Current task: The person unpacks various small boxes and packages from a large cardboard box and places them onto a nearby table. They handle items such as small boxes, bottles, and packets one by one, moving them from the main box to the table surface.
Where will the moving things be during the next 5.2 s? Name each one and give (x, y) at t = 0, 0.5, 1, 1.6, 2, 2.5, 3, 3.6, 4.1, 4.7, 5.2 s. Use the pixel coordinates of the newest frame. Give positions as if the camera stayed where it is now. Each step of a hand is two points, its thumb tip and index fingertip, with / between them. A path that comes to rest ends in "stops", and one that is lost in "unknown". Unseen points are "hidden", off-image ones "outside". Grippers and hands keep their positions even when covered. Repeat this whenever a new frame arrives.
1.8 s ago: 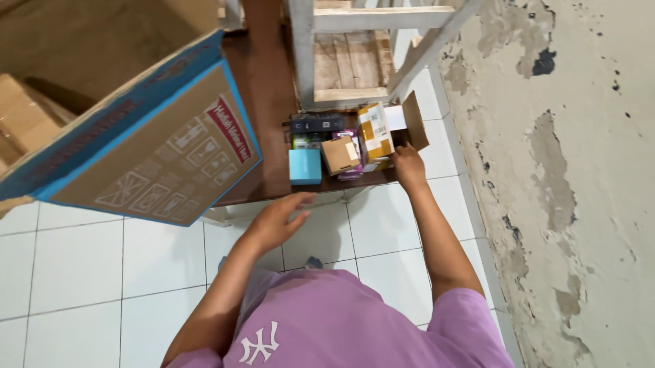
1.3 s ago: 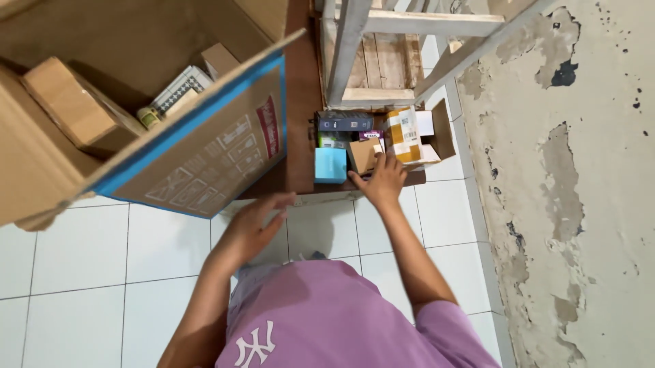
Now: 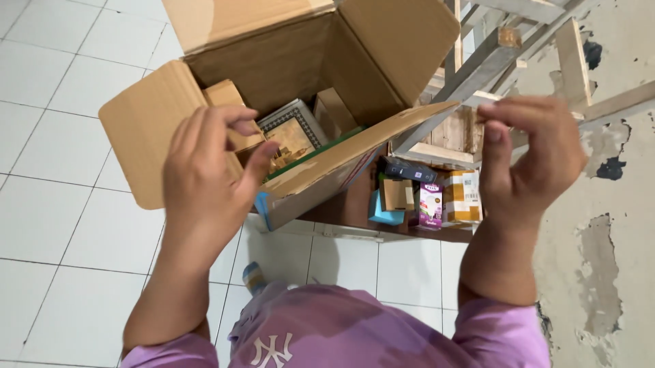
large open cardboard box: (292, 112) (292, 112) (292, 112) (292, 112) (292, 112) (292, 112) (292, 112) (292, 112) (292, 112) (272, 83) (264, 88)
small brown cube box: (397, 193) (386, 163) (421, 170) (421, 180) stops
green and white pack: (388, 140) (388, 140) (388, 140) (378, 155) (377, 188) (389, 181) (387, 184) (397, 165) (388, 134) (398, 152) (398, 152)
left hand: (273, 138)/(245, 124) (333, 301)/(328, 277) (319, 251)/(322, 237) (303, 243)/(304, 236) (348, 193)/(351, 187) (354, 194)/(358, 180) (353, 199)/(357, 181) (351, 205)/(350, 178) (293, 269)/(288, 256) (310, 171)/(272, 118) (326, 187)/(325, 194)
right hand: (507, 111)/(505, 112) (371, 177)/(405, 153) (385, 172)/(404, 159) (394, 166)/(394, 161) (394, 203)/(394, 195) (410, 185)/(405, 171) (398, 188)/(395, 178) (414, 172)/(415, 163) (397, 141)/(397, 129) (520, 80)/(522, 71) (378, 80)/(394, 69)

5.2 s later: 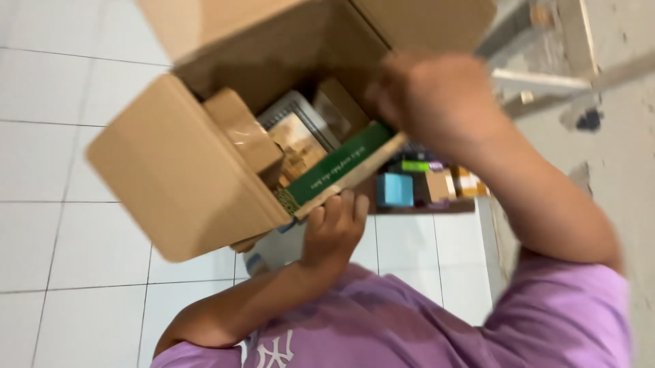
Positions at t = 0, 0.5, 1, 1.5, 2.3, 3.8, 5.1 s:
large open cardboard box: (281, 118) (266, 100) (263, 103) (272, 104) (285, 96) (283, 81) (274, 71)
green and white pack: (414, 166) (414, 166) (414, 166) (414, 166) (414, 166) (421, 124) (422, 104)
dark navy product box: (414, 153) (414, 153) (416, 129) (434, 108) (432, 129) hidden (403, 146)
left hand: (351, 204)/(351, 211) (323, 177)/(325, 190) (304, 177)/(310, 188) (307, 180)/(313, 189) (306, 187)/(316, 188) (306, 179)/(315, 184) (299, 174)/(311, 178)
right hand: (391, 99)/(405, 87) (412, 154)/(412, 144) (372, 152)/(378, 141) (435, 121)/(441, 107) (426, 134)/(426, 117) (411, 129)/(409, 127) (417, 124)/(421, 108)

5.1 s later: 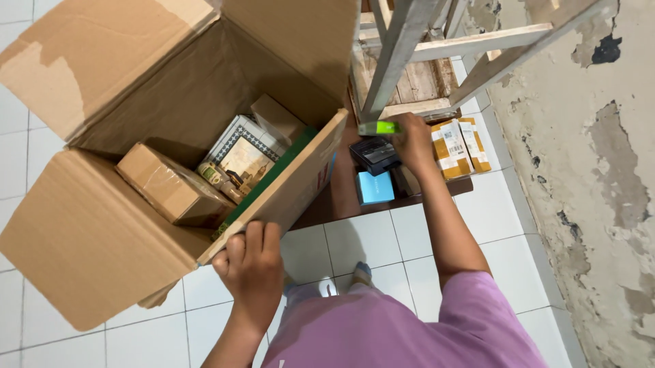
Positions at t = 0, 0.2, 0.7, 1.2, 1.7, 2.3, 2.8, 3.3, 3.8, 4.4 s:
large open cardboard box: (215, 143) (209, 139) (192, 163) (193, 170) (164, 187) (247, 192) (284, 208) (232, 207) (208, 224) (256, 212)
green and white pack: (380, 128) (375, 139) hidden hidden hidden (388, 170) hidden hidden hidden hidden
flat brown box with red tape: (170, 187) (170, 187) (170, 187) (201, 156) (199, 119) (468, 177) (379, 131) hidden hidden hidden
left hand: (263, 237)/(273, 240) (272, 240)/(276, 235) (297, 269)/(294, 272) (295, 278)/(292, 280) (292, 267)/(285, 270) (315, 267)/(301, 268) (329, 278)/(315, 285) (340, 323)/(322, 334) (315, 357)/(307, 361) outside/(327, 363)
right hand: (391, 137)/(390, 121) (391, 139)/(387, 127) (247, 172)/(244, 147) (210, 167)/(198, 116) (298, 113)/(304, 24) (504, 219)/(509, 195) (375, 159)/(395, 133) (390, 137)/(394, 129) (276, 241)/(263, 223) (249, 234)/(251, 221)

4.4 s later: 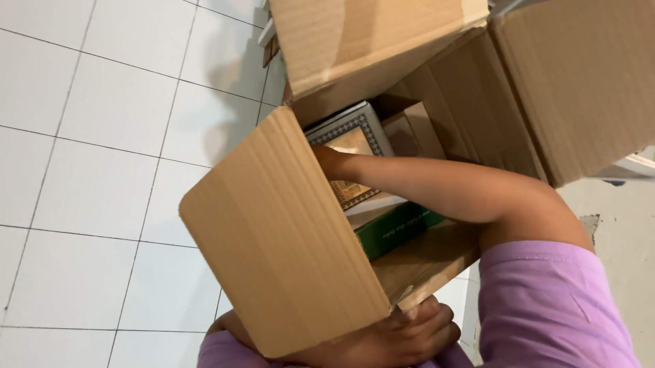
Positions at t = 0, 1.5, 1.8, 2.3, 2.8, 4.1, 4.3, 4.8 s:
large open cardboard box: (404, 164) (367, 109) (358, 96) (436, 224) stops
clear spray bottle with green label: hidden (481, 63) (521, 121) hidden outside outside outside (426, 239)
brown box with white label: (412, 131) (412, 131) (412, 131) (392, 78) (405, 108) outside outside (502, 232)
left hand: (426, 330)/(420, 321) (414, 275)/(406, 276) (405, 252)/(395, 232) (243, 212)/(166, 160) (142, 212)/(81, 191) outside outside (365, 204)/(361, 190)
right hand: (293, 175)/(291, 161) (449, 94)/(439, 26) (447, 137)/(430, 57) (380, 131)/(364, 113) (395, 130)/(382, 108) outside outside (513, 265)/(524, 216)

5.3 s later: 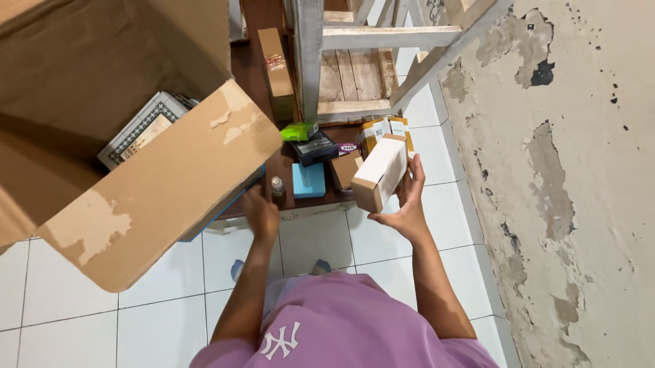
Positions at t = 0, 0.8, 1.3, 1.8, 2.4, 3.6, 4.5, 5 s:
brown box with white label: (380, 174) (357, 187) (350, 185) (348, 183) (338, 199) (342, 204) stops
left hand: (273, 202)/(261, 187) (363, 214)/(342, 161) (351, 202)/(344, 165) (355, 202)/(338, 161) (345, 193)/(325, 159) (347, 198)/(334, 166) (351, 208)/(337, 172) (347, 206)/(333, 174)
right hand: (367, 218)/(418, 155) (371, 196)/(372, 174) (362, 214)/(372, 171) (365, 212)/(369, 173) (362, 216)/(359, 181) (360, 210)/(354, 179) (366, 209)/(354, 187) (362, 208)/(352, 184)

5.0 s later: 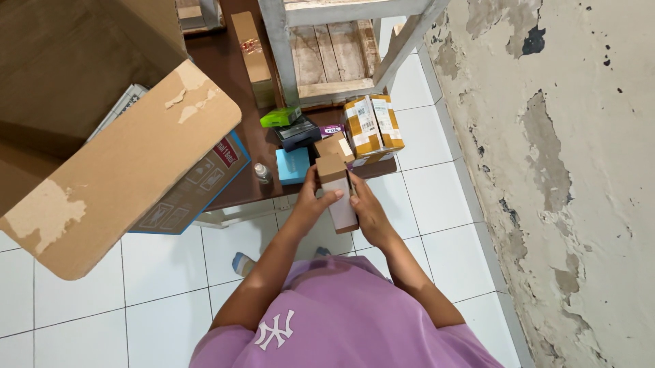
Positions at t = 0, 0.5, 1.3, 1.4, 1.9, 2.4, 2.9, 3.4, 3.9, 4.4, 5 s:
brown box with white label: (338, 194) (339, 194) (337, 196) (336, 196) (341, 195) (334, 196) (322, 196) (321, 190) (347, 153) (376, 107) (342, 147)
left hand: (341, 194)/(327, 164) (344, 199)/(326, 162) (294, 178)/(325, 171) (293, 177)/(325, 168) (306, 176)/(332, 173) (313, 173)/(338, 176) (312, 169)/(336, 175) (310, 165)/(335, 164) (320, 161)/(315, 147) (266, 209)/(269, 197) outside
right hand: (354, 194)/(345, 172) (357, 193)/(345, 177) (386, 174)/(365, 174) (382, 174)/(364, 170) (369, 185)/(373, 152) (352, 230)/(356, 149) (341, 237)/(328, 181) (325, 230)/(329, 168) (344, 169)/(362, 129) (360, 133)/(382, 97) (341, 107)/(362, 58)

